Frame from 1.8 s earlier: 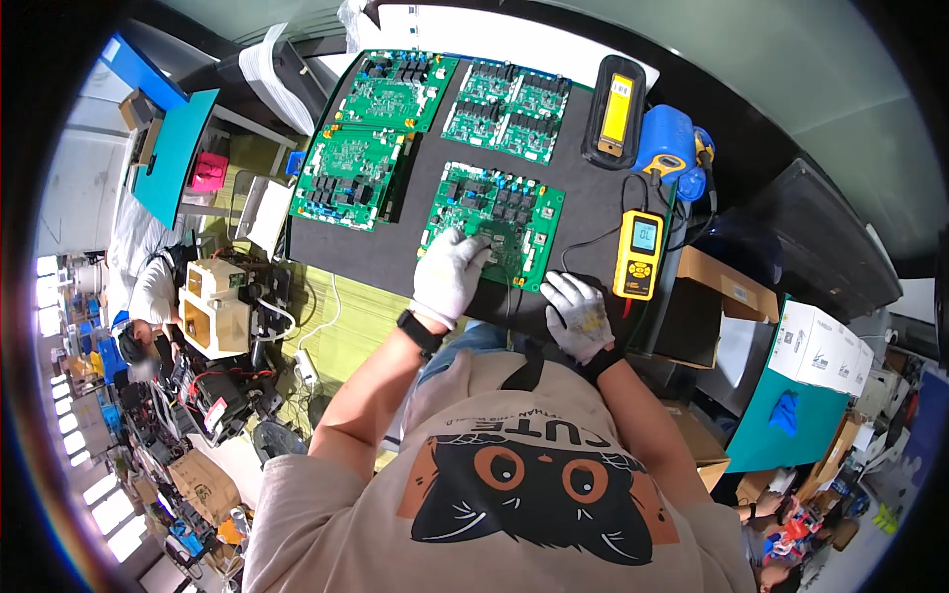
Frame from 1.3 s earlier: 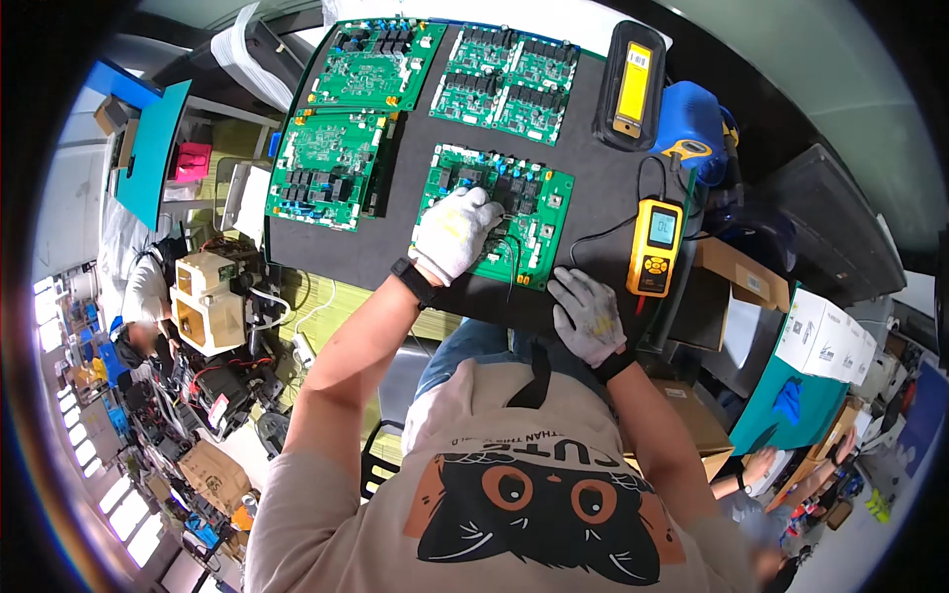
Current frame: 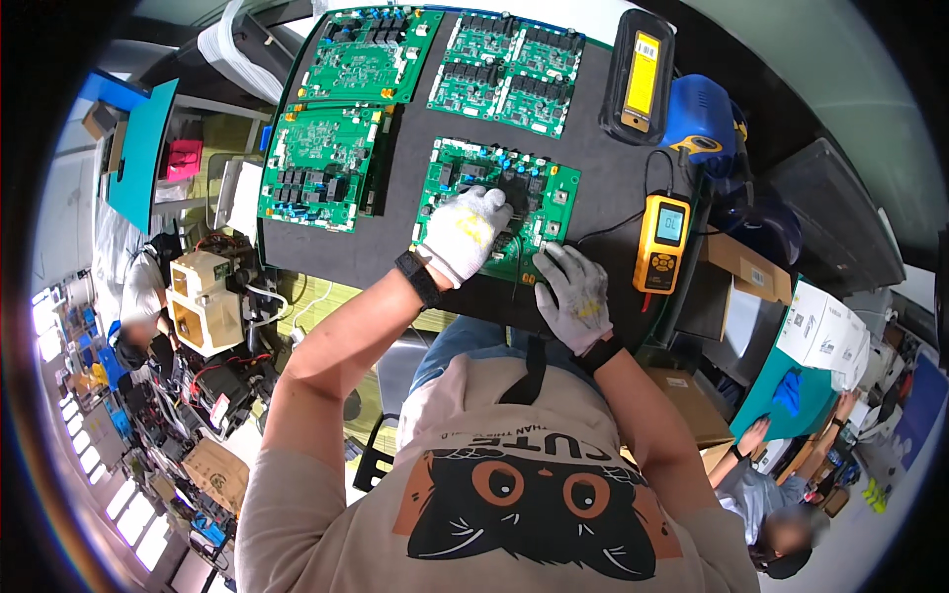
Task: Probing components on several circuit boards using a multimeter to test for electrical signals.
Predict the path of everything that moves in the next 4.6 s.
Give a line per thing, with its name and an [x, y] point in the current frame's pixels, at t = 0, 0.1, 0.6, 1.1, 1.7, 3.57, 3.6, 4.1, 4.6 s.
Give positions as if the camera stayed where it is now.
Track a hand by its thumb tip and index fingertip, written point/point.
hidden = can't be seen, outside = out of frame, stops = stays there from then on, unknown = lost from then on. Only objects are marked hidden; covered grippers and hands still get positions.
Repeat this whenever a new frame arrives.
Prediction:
black wired meter probe: [507, 216] [507, 217] [506, 212] [506, 207] [515, 199] [432, 204] [433, 204] [438, 208] [442, 214]
left hand: [494, 225]/[506, 213] [493, 225]/[505, 213] [493, 220]/[500, 211] [495, 215]/[499, 208] [498, 213]/[502, 209] [426, 213]/[421, 204] [428, 213]/[422, 204] [441, 215]/[433, 208] [446, 220]/[436, 214]

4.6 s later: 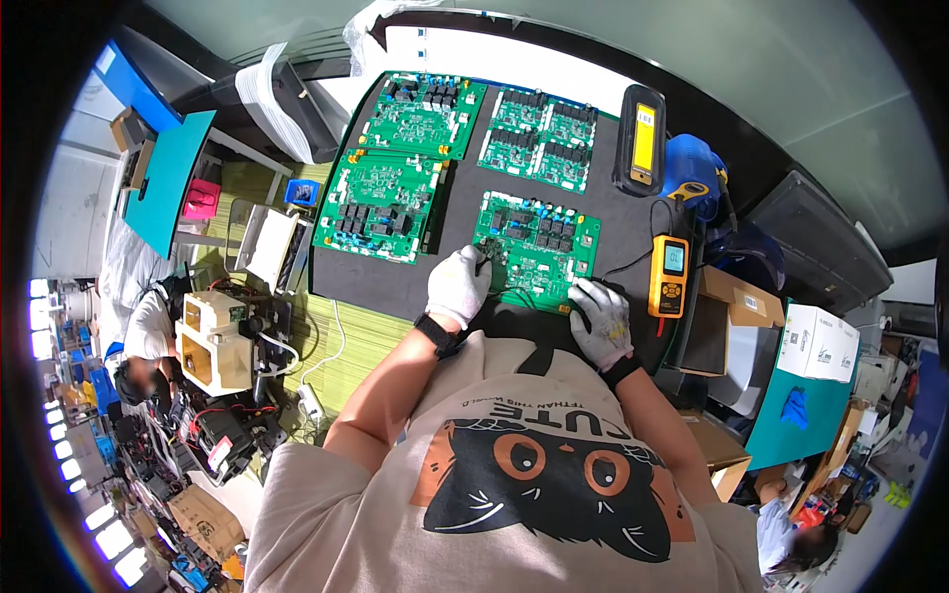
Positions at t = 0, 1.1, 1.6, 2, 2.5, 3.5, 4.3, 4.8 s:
black wired meter probe: [483, 259] [488, 242] stops

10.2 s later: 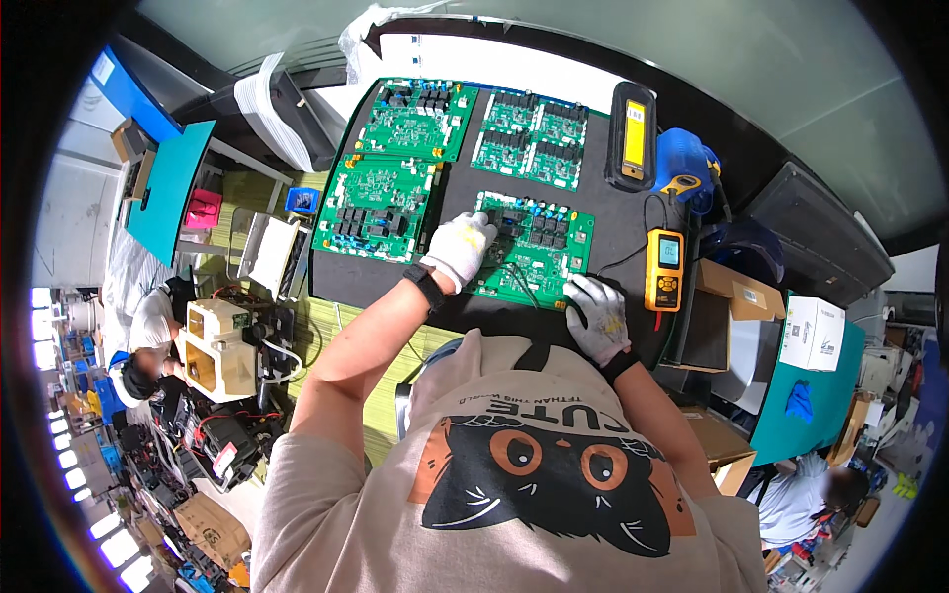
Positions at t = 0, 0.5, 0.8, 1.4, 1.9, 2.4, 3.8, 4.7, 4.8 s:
black wired meter probe: [492, 234] [494, 233] [495, 234] [471, 264] [476, 265] [476, 265] [474, 255] stops
left hand: [481, 241]/[483, 239] [482, 241]/[482, 239] [483, 241]/[485, 239] [478, 265]/[468, 261] [483, 266]/[471, 266] [483, 265]/[470, 265] [477, 255]/[466, 260] stops

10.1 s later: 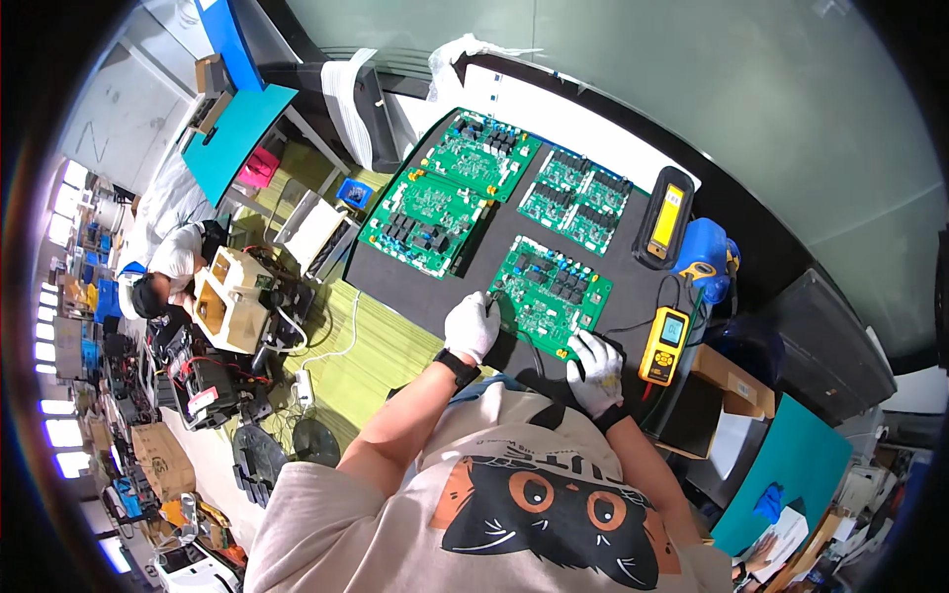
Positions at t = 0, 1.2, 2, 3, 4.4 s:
black wired meter probe: [491, 302] [493, 297] [494, 295] [493, 297] [473, 286]
left hand: [496, 305]/[487, 305] [498, 300]/[485, 302] [497, 299]/[485, 300] [498, 297]/[485, 302] [477, 290]/[473, 284]

